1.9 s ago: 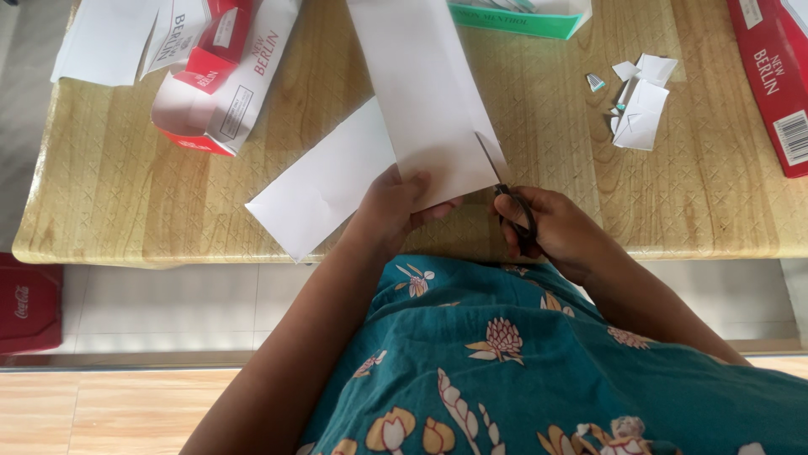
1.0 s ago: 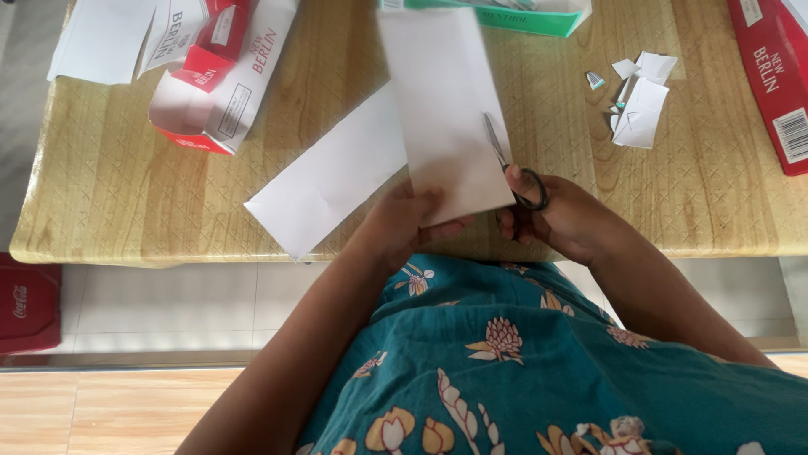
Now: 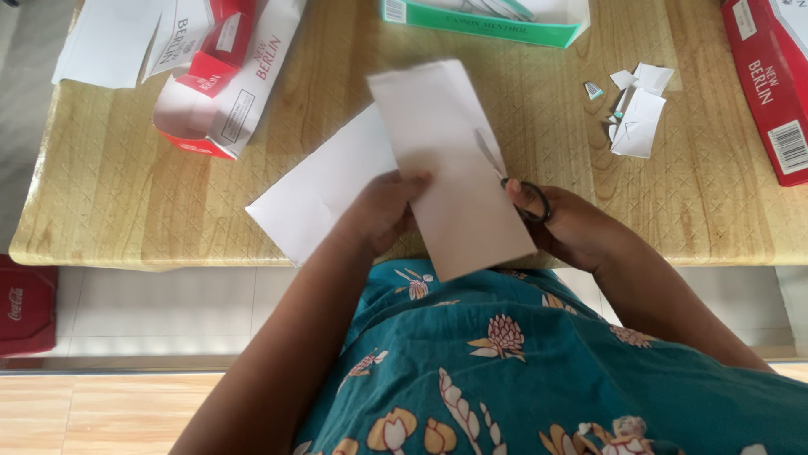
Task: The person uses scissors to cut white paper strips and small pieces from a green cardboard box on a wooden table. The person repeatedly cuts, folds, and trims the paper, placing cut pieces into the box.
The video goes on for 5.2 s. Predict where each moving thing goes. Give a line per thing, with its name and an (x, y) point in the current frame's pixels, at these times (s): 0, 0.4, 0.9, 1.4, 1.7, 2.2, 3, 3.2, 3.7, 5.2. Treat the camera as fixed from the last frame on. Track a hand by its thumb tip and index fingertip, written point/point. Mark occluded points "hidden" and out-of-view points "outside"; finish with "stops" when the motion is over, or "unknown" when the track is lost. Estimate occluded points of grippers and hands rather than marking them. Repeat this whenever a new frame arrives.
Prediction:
black-handled scissors: (506, 181) (504, 179) (505, 172) (505, 161) (507, 152) (503, 146) (507, 132) (507, 124) (507, 118) (576, 125)
white paper sheet: (451, 168) (452, 172) (456, 167) (462, 174) (468, 176) (463, 168) (478, 184) (479, 182) (484, 186) (434, 162)
left hand: (425, 173)/(439, 179) (430, 176)/(436, 185) (430, 175)/(440, 180) (438, 179)/(449, 183) (444, 182)/(455, 187) (436, 175)/(445, 180) (448, 183)/(459, 190) (450, 181)/(459, 189) (453, 184)/(463, 191) (426, 166)/(393, 107)
right hand: (518, 179)/(490, 203) (514, 179)/(488, 199) (518, 171)/(489, 193) (515, 158)/(478, 181) (516, 153)/(485, 170) (514, 146)/(481, 172) (513, 128)/(477, 154) (515, 122)/(480, 146) (512, 115)/(483, 140) (563, 148)/(582, 118)

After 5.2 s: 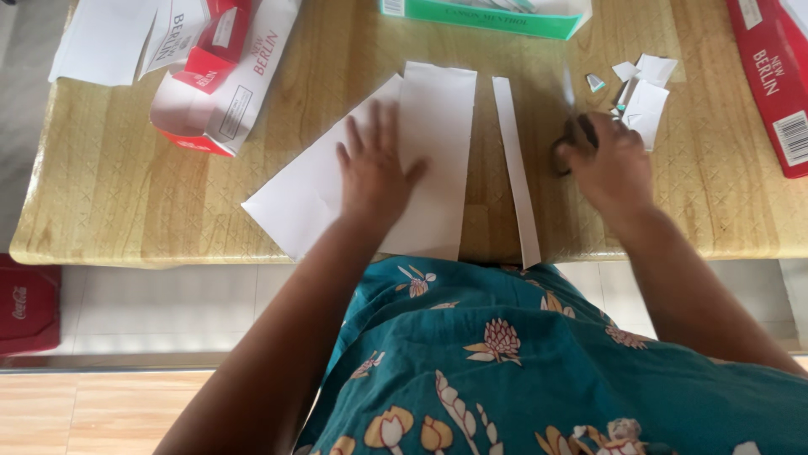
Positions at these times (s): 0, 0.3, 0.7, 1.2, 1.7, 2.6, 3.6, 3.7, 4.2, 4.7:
black-handled scissors: (572, 124) (557, 135) (551, 141) stops
white paper sheet: (432, 162) (437, 165) (397, 147) stops
white paper sheet: (322, 174) (322, 174) (339, 161) (348, 111) (427, 150) (428, 163) (467, 147) (466, 147) (463, 135) (486, 119)
narrow white paper strip: (516, 171) (516, 171) (516, 171) (516, 171) (516, 171) (512, 170) (446, 162) (444, 162) (427, 135) (459, 119)
left hand: (424, 165)/(390, 107) (444, 187)/(411, 138) (361, 169)/(318, 125) (300, 102)/(303, 97) (393, 147)/(395, 135) (397, 171)/(396, 156) (436, 168)/(443, 159) (436, 168)/(442, 160) (425, 156)/(437, 152) (449, 145)/(438, 92)
right hand: (562, 147)/(581, 116) (556, 163)/(577, 123) (557, 163)/(577, 123) (557, 165)/(577, 125) (566, 171)/(577, 136) (511, 190)/(526, 176) (457, 170)/(458, 176) (455, 170)/(458, 178) (507, 137)/(519, 122) (507, 159)/(494, 149)

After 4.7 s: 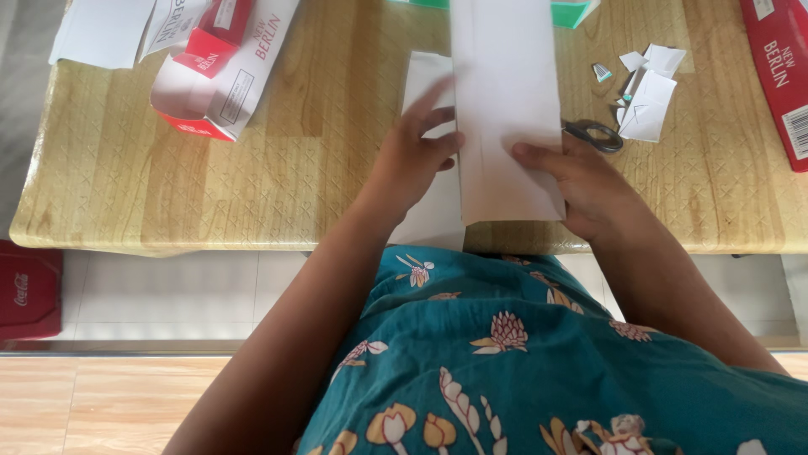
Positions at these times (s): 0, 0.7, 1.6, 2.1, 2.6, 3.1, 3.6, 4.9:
black-handled scissors: (571, 129) (571, 129) (571, 129) (571, 133) (571, 135) (512, 208) (483, 203) (481, 194)
white paper sheet: (508, 101) (509, 102) (510, 101) (497, 104) (469, 110) (434, 65) (449, 74) (454, 84)
narrow white paper strip: (468, 107) (467, 105) (468, 106) (458, 106) (433, 110) (398, 74) (410, 83) (412, 94)
left hand: (459, 134)/(448, 80) (465, 148)/(471, 107) (465, 141)/(474, 98) (454, 144)/(463, 103) (432, 158)/(437, 122) (400, 107)/(401, 61) (416, 118)/(416, 77) (427, 138)/(423, 100)
right hand: (517, 149)/(503, 140) (522, 144)/(505, 139) (522, 140)/(507, 135) (548, 133)/(551, 129) (577, 158)/(595, 150) (543, 221)/(523, 256) (504, 213)/(494, 252) (489, 207)/(494, 245)

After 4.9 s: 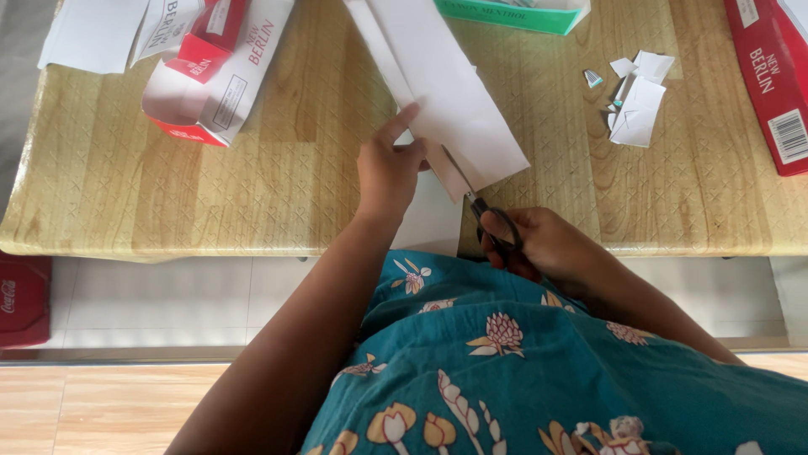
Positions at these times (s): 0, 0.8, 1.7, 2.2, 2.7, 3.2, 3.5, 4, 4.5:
black-handled scissors: (477, 202) (479, 201) (477, 192) (466, 191) (459, 189) (458, 179) (460, 187) (558, 163) (535, 137)
white paper sheet: (448, 91) (452, 98) (456, 120) (455, 127) (460, 129) (463, 134) (458, 131) (452, 130) (470, 142)
narrow white paper strip: (407, 101) (413, 107) (423, 120) (424, 133) (429, 137) (432, 139) (427, 136) (416, 133) (431, 148)
left hand: (422, 144)/(418, 107) (426, 152)/(421, 116) (433, 155)/(428, 125) (434, 167)/(430, 140) (434, 169)/(433, 142) (437, 170)/(436, 145) (434, 169)/(433, 144) (421, 164)/(419, 134) (438, 175)/(438, 149)
right hand: (484, 213)/(489, 250) (490, 204)/(493, 245) (488, 194)/(483, 238) (489, 188)/(471, 233) (478, 191)/(469, 233) (486, 177)/(465, 226) (484, 191)/(469, 231) (578, 175)/(587, 178) (500, 162)/(499, 141)

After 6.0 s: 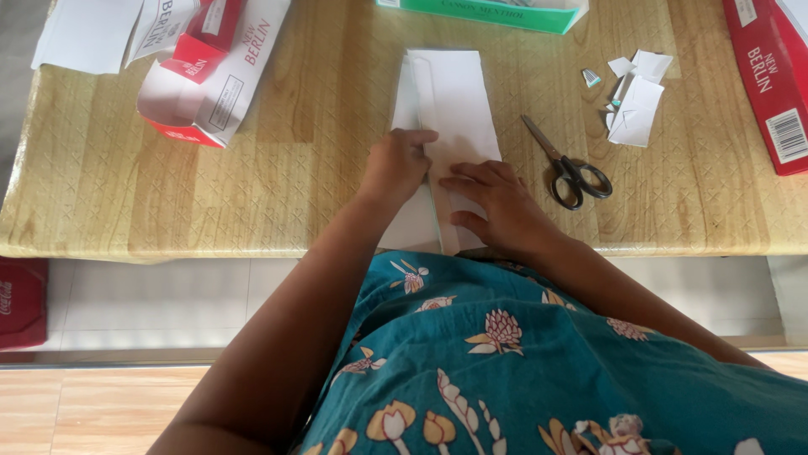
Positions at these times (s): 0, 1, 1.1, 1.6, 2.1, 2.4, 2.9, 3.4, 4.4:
black-handled scissors: (559, 161) (559, 161) (559, 161) (559, 161) (565, 164) (545, 149) (477, 197) (478, 168) (481, 162)
white paper sheet: (465, 145) (475, 122) (475, 122) (473, 120) (461, 106) (459, 108) (456, 108) (487, 101) (497, 102)
narrow white paper strip: (432, 152) (433, 128) (433, 128) (429, 125) (417, 111) (418, 112) (418, 112) (447, 114) (451, 115)
left hand: (424, 157)/(434, 135) (428, 132)/(434, 103) (430, 131)/(434, 104) (425, 130)/(431, 100) (414, 120)/(419, 88) (415, 119)/(416, 87) (415, 112)/(416, 81) (436, 118)/(441, 84) (439, 107)/(441, 68)
right hand: (452, 220)/(444, 182) (525, 151)/(513, 155) (525, 149)/(513, 155) (549, 150)/(543, 151) (574, 196)/(594, 184) (564, 160)/(549, 187) (508, 185)/(492, 243) (504, 168)/(470, 229) (508, 165)/(481, 221)

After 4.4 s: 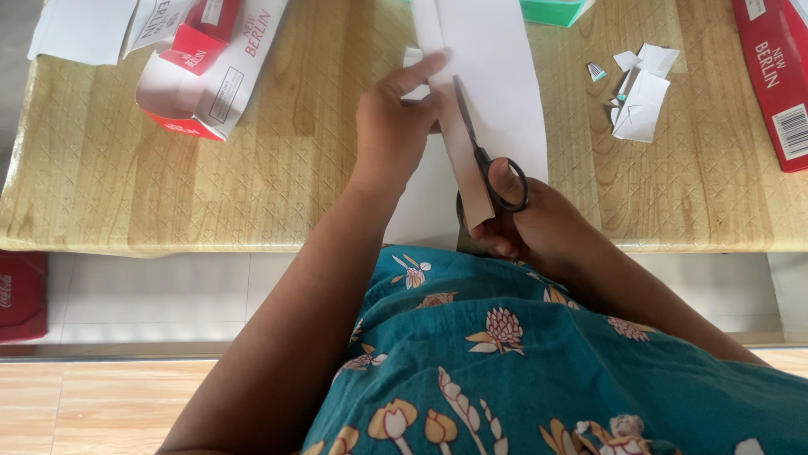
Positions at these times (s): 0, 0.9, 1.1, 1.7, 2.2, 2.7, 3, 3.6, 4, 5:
black-handled scissors: (481, 155) (471, 147) (466, 146) (461, 147) (455, 133) (458, 116) (458, 115) (462, 100) (490, 110) (552, 108)
white paper sheet: (497, 95) (488, 115) (487, 127) (478, 137) (480, 137) (490, 143) (490, 144) (492, 153) (485, 157) (485, 157)
narrow white paper strip: (451, 107) (450, 130) (453, 140) (449, 145) (448, 143) (454, 142) (453, 143) (459, 147) (443, 156) (493, 157)
narrow white paper strip: hidden hidden hidden hidden hidden hidden hidden hidden (437, 158) (462, 150)
left hand: (439, 99)/(441, 59) (444, 127)/(447, 103) (445, 142)/(448, 119) (443, 150)/(439, 112) (442, 150)/(438, 113) (451, 146)/(448, 112) (449, 146)/(446, 113) (453, 150)/(453, 117) (437, 158)/(434, 123) (457, 142)/(432, 118)
right hand: (509, 159)/(480, 217) (493, 148)/(467, 198) (486, 147)/(463, 191) (477, 147)/(462, 192) (467, 134)/(457, 178) (471, 116)/(454, 155) (471, 113)/(457, 158) (473, 96)/(458, 144) (485, 112)/(487, 137) (492, 172)/(499, 174)

